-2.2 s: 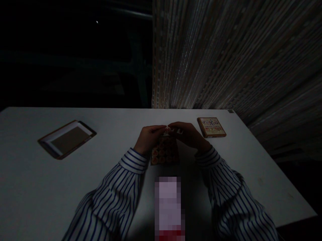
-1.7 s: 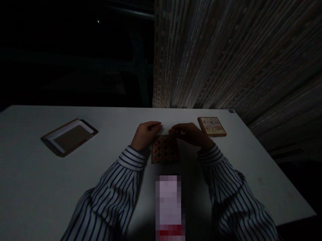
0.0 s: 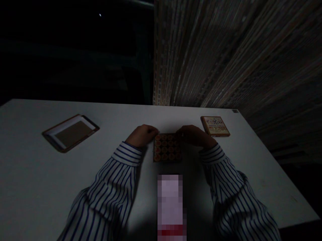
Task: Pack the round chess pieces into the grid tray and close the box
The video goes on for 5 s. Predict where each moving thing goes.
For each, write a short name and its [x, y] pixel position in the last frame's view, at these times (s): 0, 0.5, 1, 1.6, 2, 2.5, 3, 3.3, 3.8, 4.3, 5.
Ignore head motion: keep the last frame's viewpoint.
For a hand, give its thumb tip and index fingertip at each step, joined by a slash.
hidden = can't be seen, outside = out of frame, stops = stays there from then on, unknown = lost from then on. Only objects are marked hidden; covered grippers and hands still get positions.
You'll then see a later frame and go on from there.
grid tray of round chess pieces: [168, 147] [168, 147] [168, 147] [168, 147] [168, 147] [168, 147] [168, 147] [168, 147] [166, 146] [162, 143] [162, 143]
left hand: [159, 132]/[159, 135] [159, 132]/[160, 134] [159, 132]/[160, 133] [159, 132]/[160, 133] [159, 132]/[160, 133] [157, 132]/[157, 130] [153, 160]/[151, 146] [155, 163]/[152, 151] [155, 161]/[154, 153] [151, 159]/[150, 151] [150, 158]/[149, 151]
right hand: [179, 138]/[175, 135] [180, 138]/[175, 136] [179, 138]/[175, 136] [179, 138]/[175, 136] [179, 138]/[175, 136] [184, 136]/[179, 130] [185, 160]/[183, 146] [183, 159]/[181, 149] [180, 158]/[178, 147] [176, 156]/[174, 145] [175, 156]/[173, 146]

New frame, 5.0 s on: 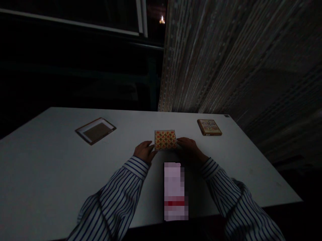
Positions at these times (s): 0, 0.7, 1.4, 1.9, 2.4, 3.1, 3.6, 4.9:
printed chess box lid: [96, 131] [96, 131] [96, 131] [95, 133] [97, 128] [117, 122] [140, 116] [152, 117]
left hand: [156, 151]/[155, 147] [129, 142]/[127, 136] [82, 143]/[78, 141] [89, 143]/[87, 139] unknown
right hand: [177, 150]/[175, 143] [173, 130]/[171, 126] [118, 128]/[119, 129] [112, 128]/[113, 132] [115, 126]/[114, 129] [131, 125]/[129, 117] [155, 120]/[153, 113] [166, 111]/[163, 108]

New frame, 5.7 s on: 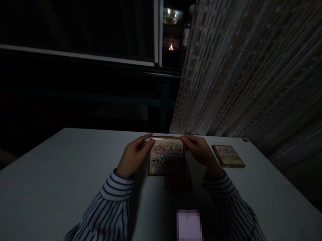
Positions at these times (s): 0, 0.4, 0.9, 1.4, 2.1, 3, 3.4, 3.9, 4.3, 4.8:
printed chess box lid: [167, 156] [167, 152] [169, 155] [169, 154] [166, 138] [168, 151] [168, 155] [170, 156] [170, 154] [170, 147]
left hand: [155, 141]/[153, 135] [155, 142]/[153, 134] [159, 149]/[158, 140] [155, 146]/[154, 142] [152, 139]/[150, 137] [155, 144]/[152, 135] [159, 149]/[158, 139] [161, 151]/[161, 143] [160, 150]/[161, 143] [158, 146]/[156, 141]
right hand: [182, 139]/[178, 141] [183, 141]/[179, 138] [182, 143]/[178, 139] [184, 140]/[180, 137] [184, 139]/[182, 135] [182, 146]/[179, 138] [180, 148]/[177, 140] [181, 149]/[176, 139] [181, 148]/[178, 138] [186, 147]/[184, 137]

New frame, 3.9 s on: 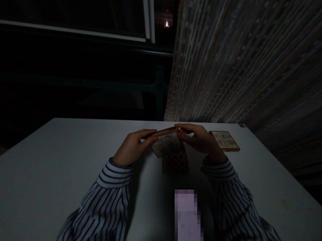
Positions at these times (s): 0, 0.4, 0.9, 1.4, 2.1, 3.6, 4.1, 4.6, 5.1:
printed chess box lid: [167, 143] [168, 141] [167, 134] [169, 134] [163, 126] [170, 122] [170, 128] [170, 137] [171, 136]
left hand: [158, 138]/[158, 131] [157, 137]/[158, 130] [154, 134]/[153, 129] [156, 137]/[154, 132] [152, 132]/[151, 128] [156, 137]/[157, 125] [156, 137]/[157, 126] [156, 135]/[155, 127] [158, 133]/[157, 126]
right hand: [178, 135]/[173, 126] [179, 134]/[175, 124] [183, 133]/[181, 123] [186, 132]/[182, 126] [183, 133]/[183, 119] [184, 122]/[184, 118] [185, 134]/[182, 122] [186, 134]/[183, 127] [188, 131]/[184, 124]

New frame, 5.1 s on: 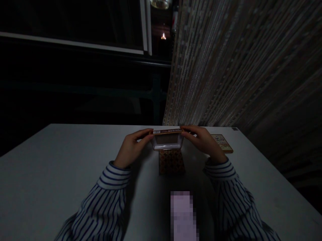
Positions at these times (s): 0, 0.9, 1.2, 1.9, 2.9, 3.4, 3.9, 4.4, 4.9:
printed chess box lid: [167, 139] [172, 139] [172, 141] [172, 141] [172, 145] [172, 149] [172, 152] [173, 155] [173, 158]
left hand: [154, 136]/[154, 130] [163, 137]/[162, 132] [163, 138]/[163, 133] [163, 139]/[162, 135] [162, 148]/[162, 143] [162, 152]/[161, 147] [162, 157]/[161, 150] [163, 163]/[163, 154] [162, 169]/[165, 159]
right hand: [182, 133]/[178, 128] [186, 137]/[181, 132] [185, 138]/[181, 133] [185, 139]/[180, 135] [186, 146]/[181, 141] [186, 151]/[182, 145] [187, 156]/[183, 149] [188, 162]/[183, 155] [189, 167]/[183, 160]

